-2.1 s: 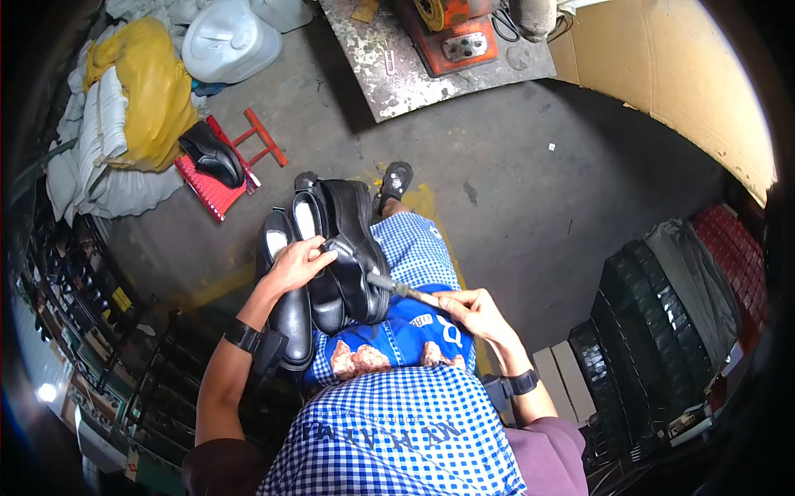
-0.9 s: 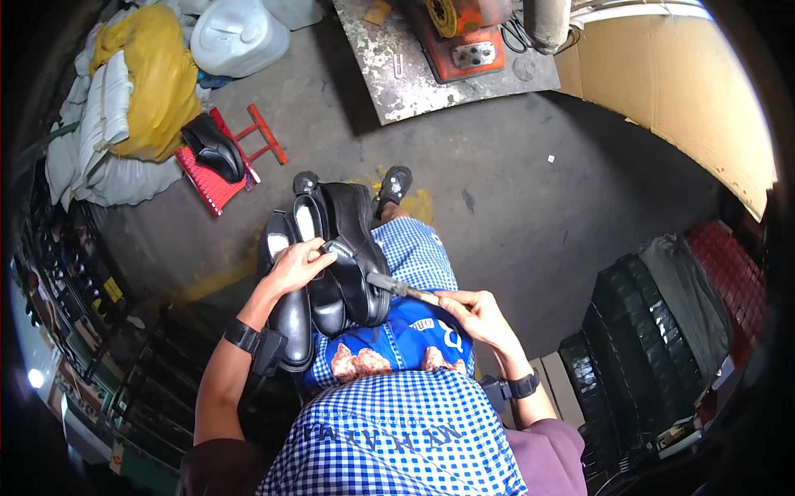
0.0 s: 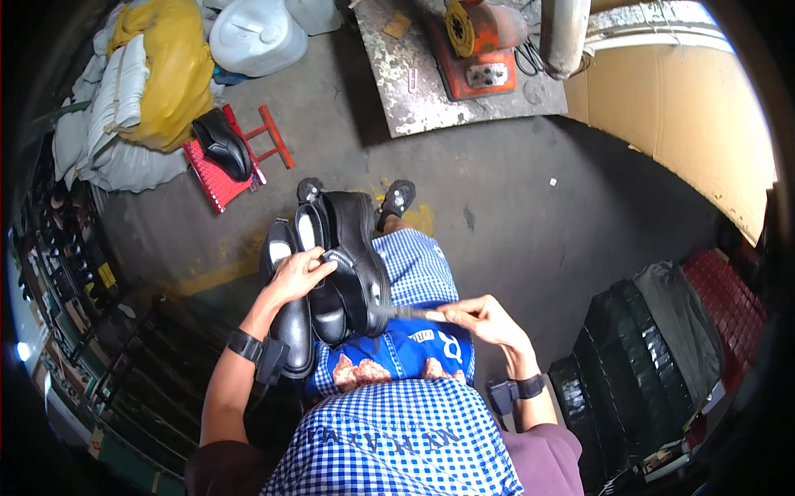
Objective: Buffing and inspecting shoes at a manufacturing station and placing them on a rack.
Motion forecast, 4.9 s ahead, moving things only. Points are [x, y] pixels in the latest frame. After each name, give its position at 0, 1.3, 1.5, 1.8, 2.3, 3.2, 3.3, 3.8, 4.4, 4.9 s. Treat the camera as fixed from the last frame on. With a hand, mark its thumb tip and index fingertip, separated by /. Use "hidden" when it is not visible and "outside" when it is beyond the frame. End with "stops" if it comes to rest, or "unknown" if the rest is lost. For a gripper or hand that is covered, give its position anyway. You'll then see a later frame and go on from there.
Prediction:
black leather slip-on shoe: [356, 260] [220, 211] [211, 190] stops
black leather slip-on shoe: [322, 279] [229, 259] [209, 266] [192, 248] [240, 197] [542, 122] [549, 117] [546, 126] [465, 156] [327, 167]
black leather slip-on shoe: [288, 304] [242, 289] [222, 296] [206, 278] [217, 245] [321, 259] [321, 256] [328, 248] [328, 235] [322, 231]
left hand: [332, 265]/[317, 270] [220, 264]/[212, 261] [202, 275]/[198, 272] [189, 260]/[188, 257] [196, 237]/[195, 229] [313, 226]/[316, 225] [313, 223]/[315, 223] [321, 218]/[324, 218] [326, 209]/[322, 186] [310, 184]/[310, 194]
right hand: [451, 308]/[443, 302] [241, 215]/[254, 199] [232, 198]/[247, 190] [226, 231]/[243, 223] [261, 227]/[286, 196] [538, 153]/[569, 168] [546, 146]/[578, 162] [558, 157]/[554, 157] [483, 207]/[495, 197] [359, 250]/[384, 221]

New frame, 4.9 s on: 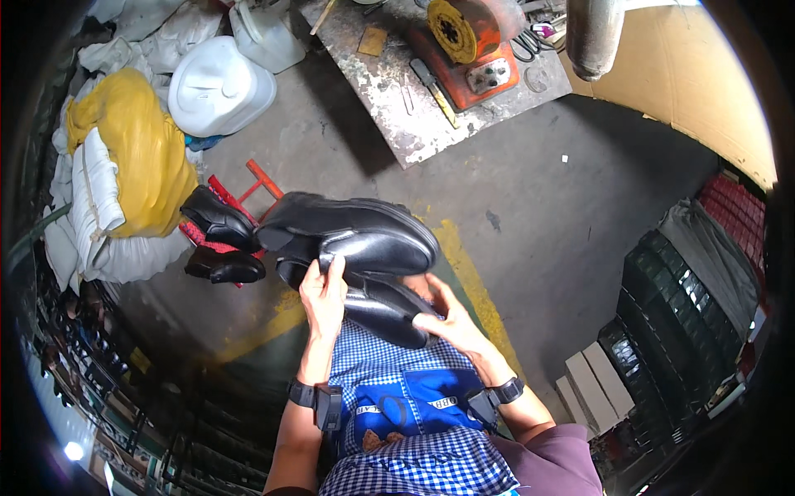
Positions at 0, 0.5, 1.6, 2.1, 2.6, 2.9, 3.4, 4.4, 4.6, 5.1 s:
black leather slip-on shoe: [221, 218] [221, 218] [221, 218] [221, 218] [221, 218] [221, 218] [221, 218] [219, 221] [221, 236] [191, 328]
black leather slip-on shoe: [225, 265] [225, 265] [225, 265] [225, 265] [225, 265] [225, 265] [225, 265] [224, 261] [227, 277] [217, 371]
black leather slip-on shoe: [352, 234] [315, 223] [345, 253] [340, 256] [263, 236] [260, 287] [234, 347] [273, 352] [273, 368] [258, 431]
black leather slip-on shoe: [366, 305] [443, 248] [574, 119] [558, 123] [399, 258] [313, 319] [264, 366] [298, 363] [298, 378] [275, 431]
left hand: [338, 259]/[342, 270] [292, 245]/[298, 261] [319, 267]/[324, 278] [315, 269]/[320, 281] [252, 279]/[268, 285] [263, 309]/[275, 314] [244, 364]/[253, 366] [283, 370]/[290, 370] [284, 383]/[290, 383] [266, 437]/[271, 434]
right hand: [414, 319]/[428, 273] [471, 298]/[496, 272] [593, 151]/[597, 156] [578, 180]/[563, 169] [465, 280]/[469, 250] [356, 317]/[355, 284] [269, 343]/[273, 325] [227, 238]/[229, 229] [235, 251]/[236, 242] [214, 344]/[211, 328]

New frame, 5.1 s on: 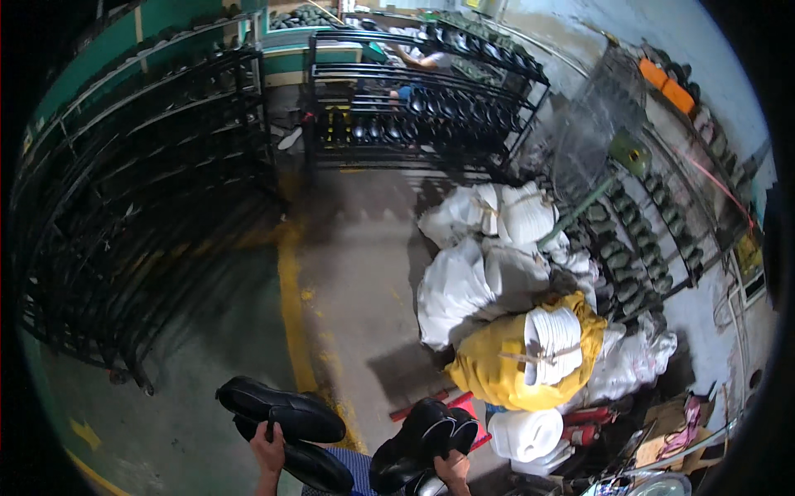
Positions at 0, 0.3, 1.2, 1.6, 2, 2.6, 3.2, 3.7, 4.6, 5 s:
black leather slip-on shoe: [455, 440] [425, 362] [414, 179] [405, 131] [399, 117] hidden hidden hidden hidden hidden
black leather slip-on shoe: [410, 446] [372, 378] [384, 173] [381, 131] [381, 117] hidden hidden [351, 118] hidden hidden
black leather slip-on shoe: [282, 409] [223, 333] [303, 129] [337, 93] [359, 92] [351, 86] [343, 81] [334, 95] [351, 95] [354, 96]
black leather slip-on shoe: [302, 459] [235, 388] [293, 152] [324, 107] [343, 101] hidden hidden hidden [329, 95] [329, 95]
left hand: [277, 426]/[274, 426] [244, 354]/[242, 356] [295, 150]/[291, 160] [333, 113]/[328, 119] [354, 106]/[349, 110] [345, 109]/[341, 110] [348, 98]/[345, 97] [335, 108]/[325, 105] [334, 125]/[336, 130] [342, 113]/[345, 116]
right hand: [436, 458]/[445, 457] [402, 391]/[421, 375] [410, 171]/[417, 176] [399, 127]/[405, 131] [392, 112]/[395, 114] [391, 118]/[395, 117] [373, 119]/[377, 117] [356, 114]/[355, 112] [370, 115]/[380, 114] [372, 117]/[383, 116]

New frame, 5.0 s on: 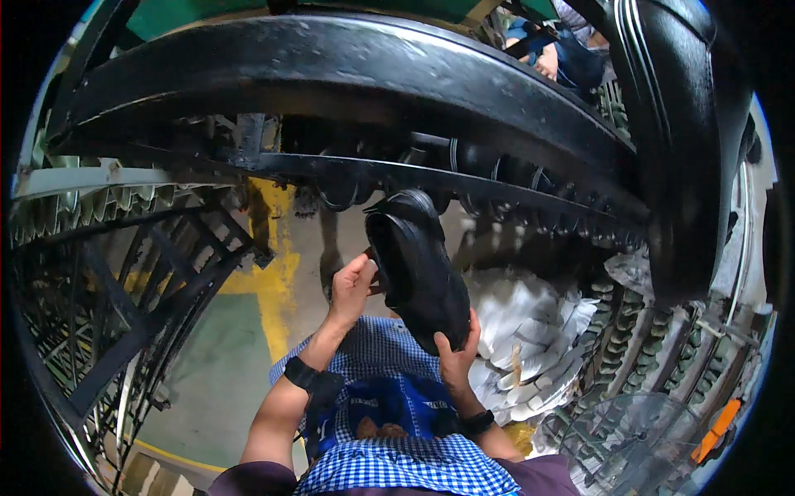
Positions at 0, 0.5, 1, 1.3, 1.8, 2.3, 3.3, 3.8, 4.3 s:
black leather slip-on shoe: hidden hidden hidden hidden hidden [481, 191] [429, 268] [396, 295] [373, 308]
black leather slip-on shoe: [419, 269] [415, 283] [410, 284] [406, 275] [408, 190] [398, 175] stops
left hand: [371, 263]/[379, 262] [398, 285]/[394, 263] [386, 285]/[388, 268] [377, 285]/[380, 270] [351, 292]/[354, 286] [348, 294]/[351, 292] [362, 251]/[369, 244] [336, 247]/[367, 230] [304, 259]/[328, 246]
right hand: [439, 333]/[467, 308] [436, 341]/[430, 320] [432, 338]/[424, 319] [431, 327]/[422, 309] [420, 197]/[425, 186] [487, 164]/[496, 173] [471, 330]/[455, 316] [453, 340]/[451, 316] [448, 354]/[446, 315]

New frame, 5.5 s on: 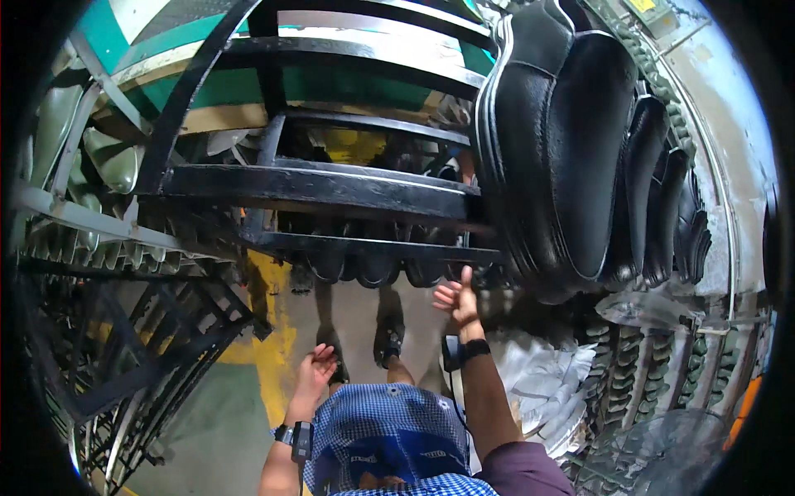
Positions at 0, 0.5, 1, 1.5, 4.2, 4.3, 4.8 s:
left hand: [309, 350]/[319, 346] [365, 279]/[369, 281] [349, 274]/[350, 278] [321, 306]/[331, 303] [715, 438]/[716, 418] [672, 396]/[660, 392] [585, 366]/[581, 360]
right hand: [470, 276]/[451, 279] [473, 265]/[465, 267] [435, 273]/[432, 281] [427, 312]/[433, 299] unknown

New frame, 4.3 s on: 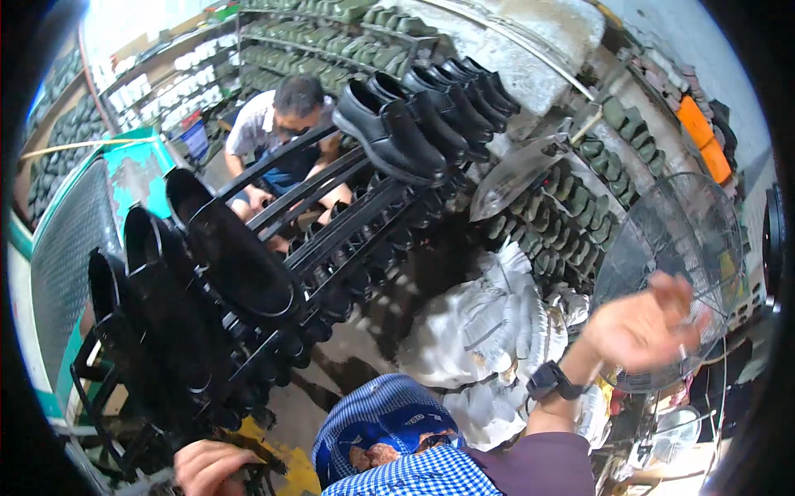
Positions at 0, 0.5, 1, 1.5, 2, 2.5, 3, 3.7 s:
pair of black leather shoes: [452, 105] [452, 105] [452, 105] [452, 105] [450, 117] [473, 63] [541, 111] [499, 363]
pair of black leather shoes: [487, 89] [487, 89] [481, 83] [478, 87] [485, 90] [474, 109] [460, 132] hidden
left hand: [235, 460]/[244, 454] [335, 395]/[335, 390] [365, 208]/[370, 211] [450, 96]/[442, 79] [470, 96]/[452, 100] [495, 42]/[477, 51] [579, 89]/[567, 109] [496, 333]/[485, 352]
right hand: [679, 347]/[699, 294] [558, 147]/[556, 143] [490, 91]/[501, 77] [474, 89]/[479, 73] [470, 91]/[473, 76] [484, 98]/[492, 92] [504, 207]/[517, 205] [515, 387]/[525, 390]

